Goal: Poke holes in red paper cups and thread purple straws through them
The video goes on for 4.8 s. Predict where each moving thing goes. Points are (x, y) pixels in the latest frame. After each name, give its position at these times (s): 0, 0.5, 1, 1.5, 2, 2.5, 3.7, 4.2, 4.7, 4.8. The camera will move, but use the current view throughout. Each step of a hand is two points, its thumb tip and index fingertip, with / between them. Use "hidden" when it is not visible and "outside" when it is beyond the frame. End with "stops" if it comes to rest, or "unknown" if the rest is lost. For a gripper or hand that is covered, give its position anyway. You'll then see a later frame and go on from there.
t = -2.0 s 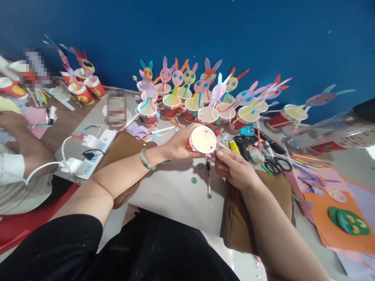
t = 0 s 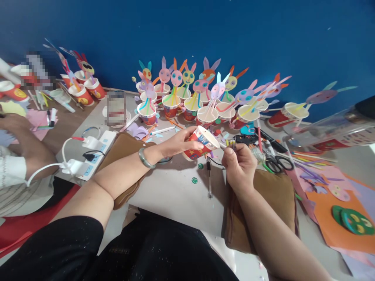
red paper cup: (200, 144) (201, 140) (203, 150) (204, 153) (205, 152) (205, 151) stops
small purple-handled snips: (231, 144) (217, 155) (215, 159) (214, 161) (214, 162) (215, 162) (214, 161) stops
left hand: (205, 147)/(206, 138) (197, 151)/(208, 130) (201, 159)/(214, 145) (201, 161)/(215, 150) (202, 166)/(215, 146) (202, 166)/(213, 142) (205, 160)/(214, 148) (205, 156)/(215, 151) (205, 156)/(214, 148) (205, 155)/(213, 146)
right hand: (227, 148)/(229, 154) (208, 155)/(215, 161) (208, 160)/(216, 168) (208, 162)/(217, 171) (210, 163)/(218, 171) (211, 163)/(220, 172) (213, 162)/(226, 173) (212, 161)/(228, 173) (210, 156)/(224, 171) (210, 155)/(224, 170)

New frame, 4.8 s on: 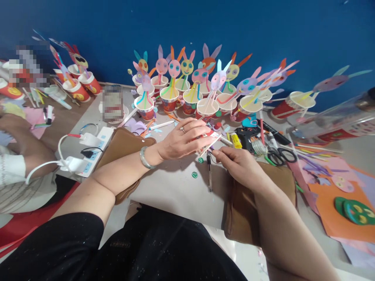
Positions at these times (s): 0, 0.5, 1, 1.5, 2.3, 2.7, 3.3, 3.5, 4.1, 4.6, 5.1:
small purple-handled snips: (213, 152) (213, 148) (220, 153) (217, 156) (216, 157) (215, 156) (220, 150) (225, 156) (220, 155) (230, 150) (228, 159)
left hand: (204, 149)/(213, 140) (203, 144)/(213, 136) (203, 151)/(212, 136) (204, 157)/(214, 138) (202, 160)/(215, 140) (204, 161)/(214, 139) (204, 157)/(213, 135) (203, 156)/(214, 137) (204, 151)/(214, 145) stops
right hand: (210, 149)/(224, 164) (209, 147)/(223, 162) (211, 151)/(223, 161) (210, 156)/(223, 167) (211, 158)/(224, 169) (212, 158)/(223, 169) (214, 151)/(228, 164) (209, 155)/(218, 158) (209, 151)/(211, 153) (214, 148)/(217, 154) (211, 152)/(213, 150)

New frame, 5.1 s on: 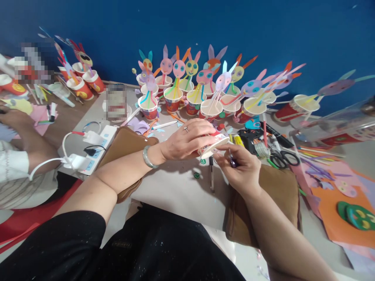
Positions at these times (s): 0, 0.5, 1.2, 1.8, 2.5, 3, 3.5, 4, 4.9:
red paper cup: (210, 144) (211, 146) (206, 135) (207, 141) (206, 133) (203, 150) (199, 156) (199, 149) (200, 155)
small purple-handled snips: (232, 160) (235, 157) (230, 153) (220, 154) (222, 158) (233, 148) (227, 151) (226, 150) (219, 151)
left hand: (208, 153)/(218, 142) (207, 154)/(217, 143) (206, 150)/(210, 125) (206, 152)/(216, 131) (207, 149)/(209, 121) (210, 150)/(215, 137) (210, 153)/(208, 151) (210, 143)/(203, 141) (209, 147)/(203, 144)
right hand: (215, 153)/(216, 151) (217, 153)/(219, 159) (216, 154)/(221, 152) (211, 155)/(216, 157) (215, 157)/(220, 161) (219, 146)/(220, 153) (213, 149)/(216, 155) (213, 150)/(221, 151) (211, 152)/(217, 153)

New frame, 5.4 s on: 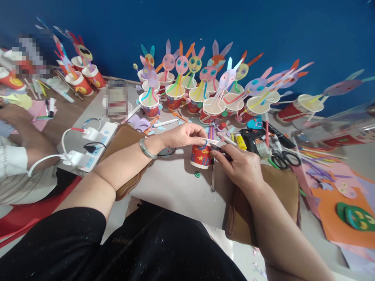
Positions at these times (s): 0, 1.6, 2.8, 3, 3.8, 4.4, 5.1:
red paper cup: (202, 154) (216, 151) (216, 143) (215, 142) (211, 137) (207, 134) (207, 134)
small purple-handled snips: (220, 151) (235, 138) (234, 147) (233, 148) (229, 143) (222, 148) (218, 148)
left hand: (210, 146)/(205, 142) (203, 151)/(197, 147) (214, 147)/(218, 126) (214, 153)/(213, 135) (212, 140)/(209, 139) (207, 139)/(207, 138) (207, 143)/(206, 141)
right hand: (213, 151)/(218, 155) (228, 141)/(220, 139) (208, 150)/(223, 134) (204, 152)/(220, 135) (223, 145)/(225, 135) (213, 148)/(217, 144) (212, 149)/(220, 150)

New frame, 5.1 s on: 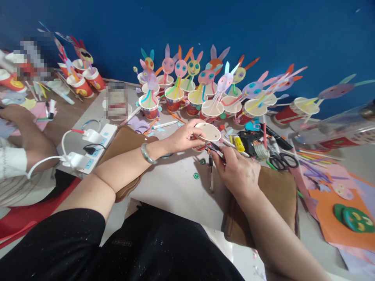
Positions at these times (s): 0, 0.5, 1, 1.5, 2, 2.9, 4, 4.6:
red paper cup: (206, 136) (206, 137) (206, 143) stops

